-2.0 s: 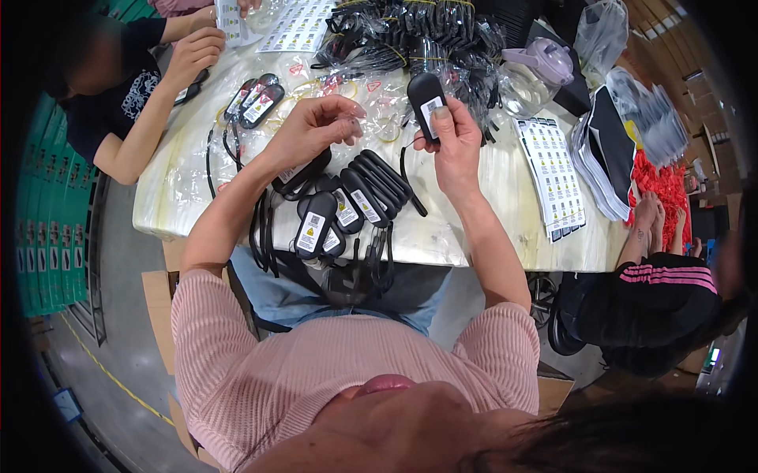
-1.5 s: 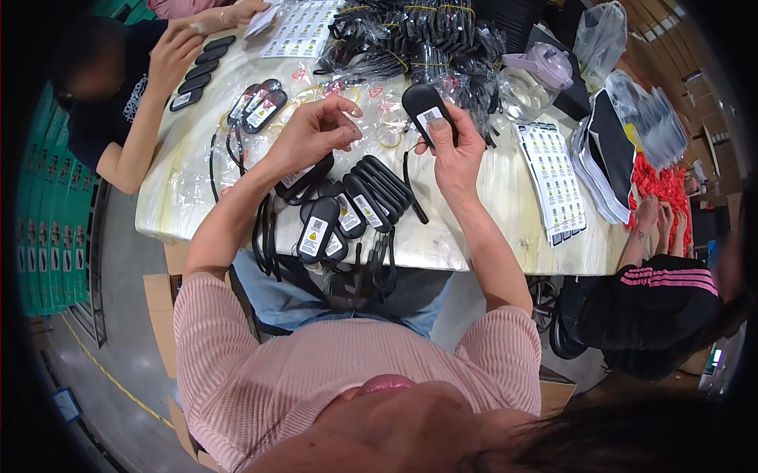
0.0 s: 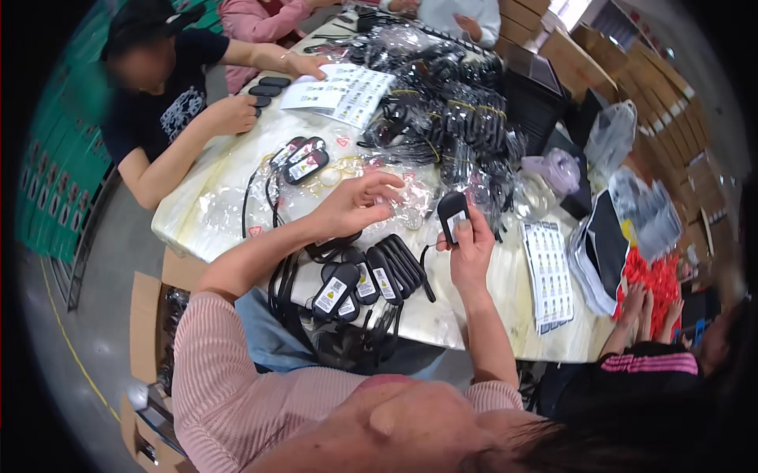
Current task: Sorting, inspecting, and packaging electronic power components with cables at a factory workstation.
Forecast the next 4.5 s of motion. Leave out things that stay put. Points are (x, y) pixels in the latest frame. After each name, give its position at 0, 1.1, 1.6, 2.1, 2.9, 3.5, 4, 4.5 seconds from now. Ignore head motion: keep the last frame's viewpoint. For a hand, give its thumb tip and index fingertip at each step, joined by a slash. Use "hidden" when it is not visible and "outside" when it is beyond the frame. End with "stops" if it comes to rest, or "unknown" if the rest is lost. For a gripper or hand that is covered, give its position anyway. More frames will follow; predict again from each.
black oval remote with strap: (454, 219) (443, 224) (441, 222) (449, 219) (452, 220) (449, 220) (425, 227) (403, 235)
small clear plastic bag: (409, 199) (408, 200) (405, 198) (409, 195) (406, 195) (405, 192) (405, 136) (401, 154)
left hand: (385, 211)/(400, 184) (390, 208)/(396, 204) (383, 204)/(387, 187) (381, 207)/(395, 193) (380, 207)/(387, 196) (381, 206)/(385, 198) (373, 176)/(374, 174) (380, 204)/(383, 195)
right hand: (460, 220)/(452, 207) (450, 226)/(447, 209) (451, 224)/(450, 208) (454, 220)/(453, 204) (459, 223)/(457, 206) (456, 224)/(454, 207) (432, 233)/(434, 220) (407, 242)/(415, 230)

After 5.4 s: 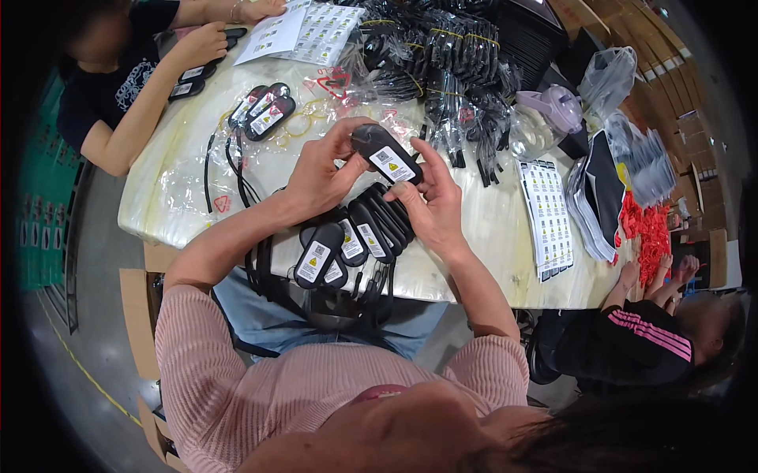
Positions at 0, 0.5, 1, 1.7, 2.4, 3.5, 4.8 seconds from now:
black oval remote with strap: (386, 155) (378, 144) (334, 128) (276, 110) stops
black oval remote with strap: (400, 208) (400, 208) (400, 208) (398, 197) (402, 192) (451, 155) (447, 173)
black oval remote with strap: (390, 215) (390, 215) (390, 215) (392, 205) (395, 201) (409, 199) (409, 199)
black oval remote with strap: (381, 225) (381, 225) (381, 225) (388, 216) (392, 210) (402, 208) (402, 208)
black oval remote with strap: (371, 233) (371, 233) (371, 233) (381, 228) (386, 220) (394, 216) (394, 216)
small clear plastic bag: (349, 104) (372, 130) (332, 120) (279, 111) stops
small clear plastic bag: hidden hidden hidden hidden hidden (345, 106) (392, 143)
left hand: (369, 157)/(372, 125) (377, 184)/(379, 179) (297, 84)/(308, 84) (274, 66)/(269, 50) (320, 103)/(307, 70) (315, 79)/(330, 71) (367, 158)/(371, 148)
right hand: (398, 182)/(412, 144) (389, 189)/(396, 163) (401, 179)/(410, 180) (398, 200)/(407, 195) (410, 188)/(408, 179) (468, 149)/(457, 142) (460, 154)/(442, 145)

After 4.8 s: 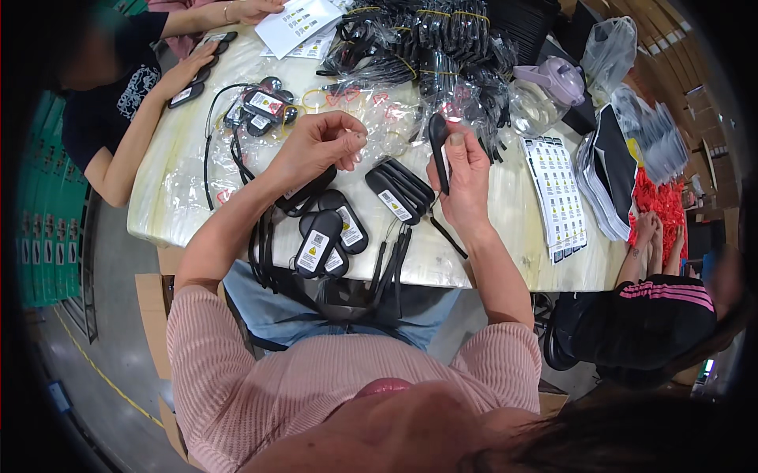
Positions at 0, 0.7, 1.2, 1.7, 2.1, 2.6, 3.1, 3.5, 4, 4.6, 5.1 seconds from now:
black oval remote with strap: (441, 153) (443, 165) (430, 183) (428, 170) (427, 177) (417, 176) (422, 173) (420, 173) (409, 177) (382, 175) (396, 166)
small clear plastic bag: (385, 128) (407, 125) (412, 98) (410, 121) (426, 140) (423, 140) (429, 136) (426, 137) (407, 127) (378, 82) (319, 115)
left hand: (360, 145)/(364, 135) (354, 160)/(367, 155) (351, 159)/(369, 146) (368, 174)/(384, 158) (365, 163)/(385, 138) (365, 164)/(375, 146) (366, 163)/(374, 150) (363, 159)/(366, 146) (360, 157)/(360, 152) (353, 130)/(356, 115) (357, 143)/(363, 120)
right hand: (453, 132)/(436, 125) (450, 142)/(426, 128) (446, 160)/(410, 136) (436, 146)/(411, 135) (435, 154)/(415, 143) (426, 156)/(405, 145) (436, 146)/(407, 146) (430, 146)/(403, 147) (417, 156)/(404, 145) (379, 188)/(395, 136) (390, 177)/(417, 133)

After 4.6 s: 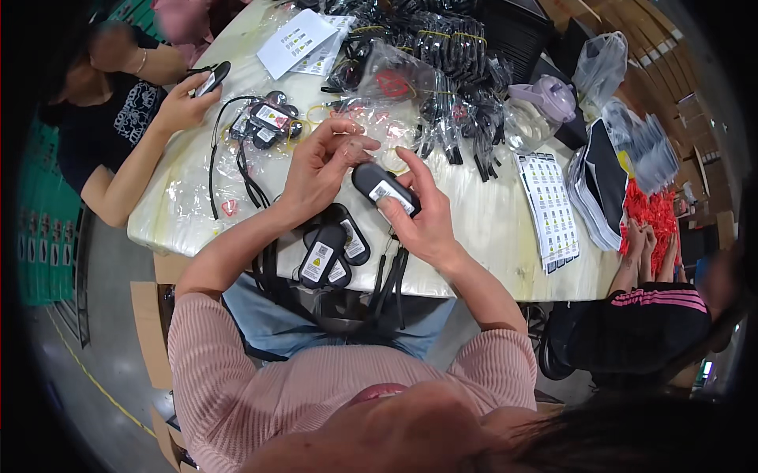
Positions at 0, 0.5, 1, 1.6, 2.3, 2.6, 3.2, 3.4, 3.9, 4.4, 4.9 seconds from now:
black oval remote with strap: (386, 190) (400, 182) (388, 178) (333, 99) (310, 97) (301, 96) stops
small clear plastic bag: (385, 101) (328, 130) (349, 146) (332, 97) (310, 94) (300, 93) stops
small clear plastic bag: hidden hidden hidden hidden hidden hidden hidden hidden (342, 124) (343, 91) (338, 85)
left hand: (359, 146)/(362, 132) (363, 159)/(369, 137) (374, 188)/(385, 176) (343, 162)/(360, 157) (268, 79)/(281, 83) (328, 114)/(330, 101) (337, 140)/(332, 119) (336, 143)/(333, 121) (340, 144)/(335, 123) (327, 115)/(325, 108) (327, 114)/(326, 94)
right hand: (382, 203)/(399, 153) (394, 192)/(420, 151) (389, 191)/(402, 160) (407, 186)/(411, 182) (402, 200)/(411, 187) (398, 204)/(407, 186) (405, 192)/(409, 180) (404, 192)/(409, 188) (398, 196)/(406, 186) (396, 201)/(409, 191) (410, 196)/(418, 183)

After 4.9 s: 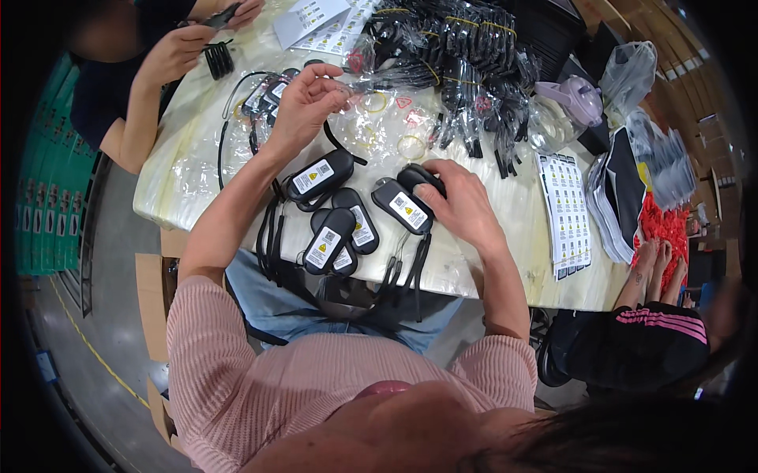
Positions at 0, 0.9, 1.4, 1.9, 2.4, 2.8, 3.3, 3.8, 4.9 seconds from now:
black oval remote with strap: (426, 180) (431, 155) (429, 150) (453, 171) (500, 166) (496, 164) (480, 163) (474, 163) (370, 157)
black oval remote with strap: (415, 186) (423, 161) (422, 154) (423, 184) stops
small clear plastic bag: (355, 65) (367, 69) (372, 78) (407, 129) (456, 146) (453, 143) (444, 145) (438, 145) (391, 52)
left hand: (343, 94)/(342, 74) (352, 102)/(352, 81) (356, 106)/(356, 85) (369, 139)/(376, 110) (376, 157)/(393, 132) (384, 153)/(394, 141) (389, 161)/(394, 146) (383, 151)/(385, 147) (355, 97)/(362, 93)
right hand: (424, 185)/(433, 172) (426, 174)/(432, 145) (432, 167)/(434, 142) (426, 173)/(433, 151) (471, 155)/(478, 149) (477, 151)/(482, 144) (458, 153)/(462, 146) (461, 147)/(462, 143) (367, 163)/(378, 111)

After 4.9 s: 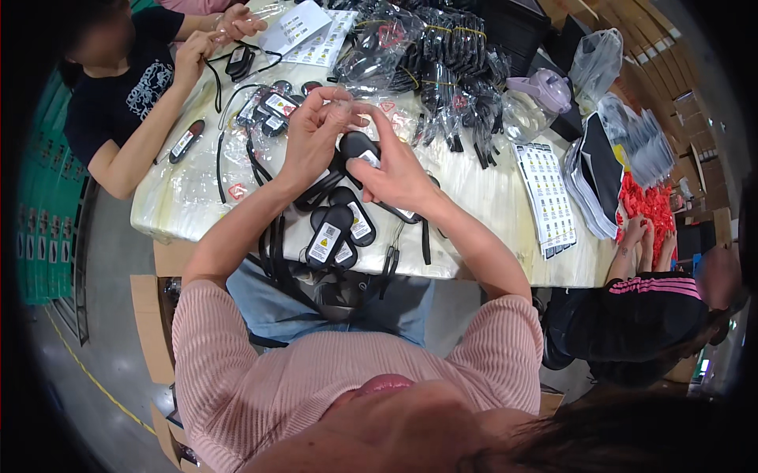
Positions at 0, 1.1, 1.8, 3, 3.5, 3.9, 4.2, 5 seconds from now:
black oval remote with strap: (364, 157) (355, 129) (343, 129) (289, 86) stops
black oval remote with strap: (412, 181) (412, 181) (412, 181) (412, 181) (406, 178) (424, 164) (432, 147) (432, 146)
small clear plastic bag: (377, 61) (337, 68) (337, 104) (288, 82) stops
small clear plastic bag: hidden hidden hidden (381, 117) (381, 117) (383, 120) (388, 120) (400, 141)
left hand: (347, 104)/(353, 100) (336, 133)/(342, 116) (361, 158)/(355, 167) (286, 78)/(279, 88) (353, 145)/(354, 123) (365, 157)/(372, 118) (365, 147)/(370, 116) (378, 157)/(382, 142)
right hand: (360, 163)/(367, 116) (356, 133)/(398, 83) (370, 100)/(390, 72) (404, 135)/(403, 116) (419, 193)/(416, 163) (428, 181)/(429, 144) (428, 164)/(426, 140) (428, 156)/(427, 138)

